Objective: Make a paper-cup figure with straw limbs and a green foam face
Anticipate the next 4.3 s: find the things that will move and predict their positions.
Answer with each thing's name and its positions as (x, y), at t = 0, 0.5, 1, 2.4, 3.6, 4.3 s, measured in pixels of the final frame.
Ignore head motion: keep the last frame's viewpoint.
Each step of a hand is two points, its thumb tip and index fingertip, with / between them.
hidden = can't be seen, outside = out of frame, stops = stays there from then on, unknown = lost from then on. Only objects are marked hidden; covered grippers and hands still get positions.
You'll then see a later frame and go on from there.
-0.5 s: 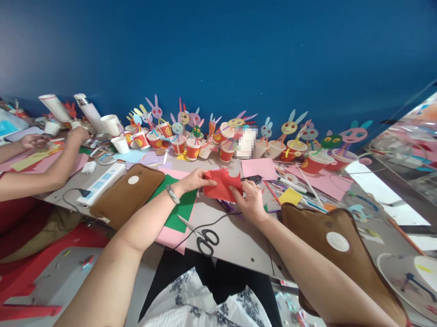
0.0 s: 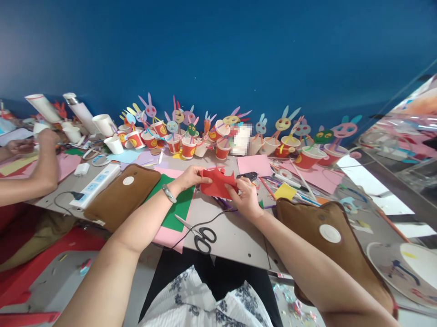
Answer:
red paper sheet: (218, 183) (218, 184) (215, 186) (180, 166) (178, 159) (178, 159)
small lilac paper scrap: hidden hidden hidden (226, 198) (220, 191) (223, 184)
left hand: (214, 181)/(208, 179) (214, 181)/(214, 179) (213, 181)/(206, 178) (164, 162)/(162, 163) (224, 183)/(222, 191) (223, 185)/(213, 186)

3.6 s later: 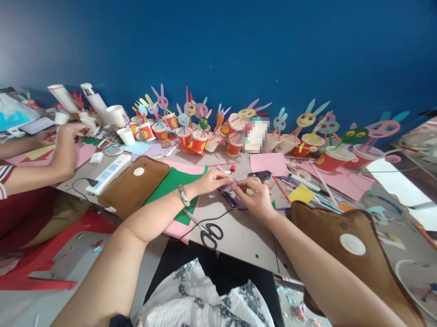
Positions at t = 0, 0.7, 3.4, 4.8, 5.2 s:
red paper sheet: (190, 150) (190, 150) (194, 160) (194, 164) (195, 165)
left hand: (236, 180)/(232, 189) (234, 182)/(223, 183) (200, 171)/(201, 174) (186, 173)/(178, 170) (188, 173)/(186, 165)

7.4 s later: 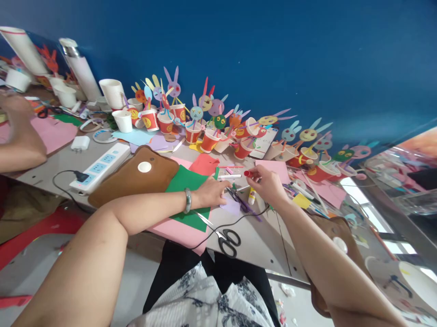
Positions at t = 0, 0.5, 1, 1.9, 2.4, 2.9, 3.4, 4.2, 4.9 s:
small round red cap: (247, 174) (235, 199) (238, 198) (225, 198) (226, 195) (226, 191) (226, 199) (225, 197) (226, 201)
left hand: (225, 201)/(232, 189) (226, 203)/(223, 201) (227, 206)/(224, 200) (225, 203)/(222, 200) (226, 198)/(226, 198) (224, 194)/(226, 194) (227, 201)/(225, 201) stops
right hand: (248, 177)/(248, 175) (236, 201)/(237, 201) (240, 200)/(240, 199) (235, 202)/(227, 197) (227, 207)/(230, 207) (235, 214)/(226, 214) (235, 216)/(229, 218) stops

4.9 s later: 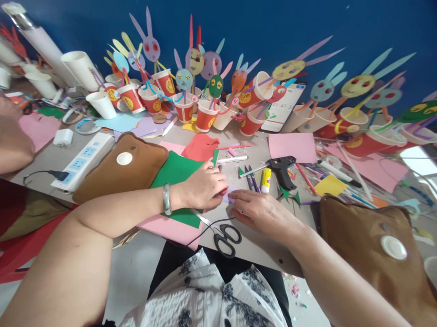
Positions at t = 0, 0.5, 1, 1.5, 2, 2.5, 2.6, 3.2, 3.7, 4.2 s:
left hand: (224, 194)/(220, 192) (227, 188)/(221, 189) (227, 188)/(220, 190) (225, 188)/(222, 189) (229, 188)/(219, 189) (232, 187)/(224, 187) (232, 187)/(223, 187) (226, 188)/(220, 189) (215, 187)/(219, 191) (215, 185)/(221, 190)

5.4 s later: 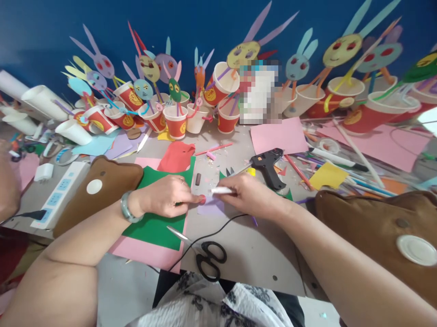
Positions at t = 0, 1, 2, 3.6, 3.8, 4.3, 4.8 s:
white pen: (224, 191) (226, 220) (226, 219) (216, 243) (212, 243) stops
left hand: (189, 201)/(204, 203) (195, 202)/(197, 206) (195, 203)/(198, 205) (190, 201)/(199, 209) stops
right hand: (221, 194)/(220, 199) (227, 209)/(215, 204) (229, 211)/(211, 203) (207, 226)/(201, 229) (203, 228)/(202, 231) (204, 223)/(210, 233) (203, 226)/(212, 236)

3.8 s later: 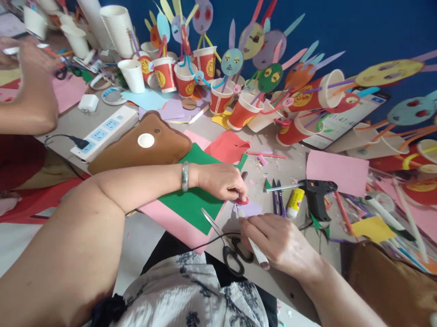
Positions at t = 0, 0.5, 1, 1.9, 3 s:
white pen: (255, 245) (250, 240) (253, 242) (259, 239) (269, 232)
right hand: (251, 228)/(242, 228) (249, 222)/(248, 233) (249, 225)/(250, 237) (252, 227)/(252, 235) (254, 224)/(250, 221)

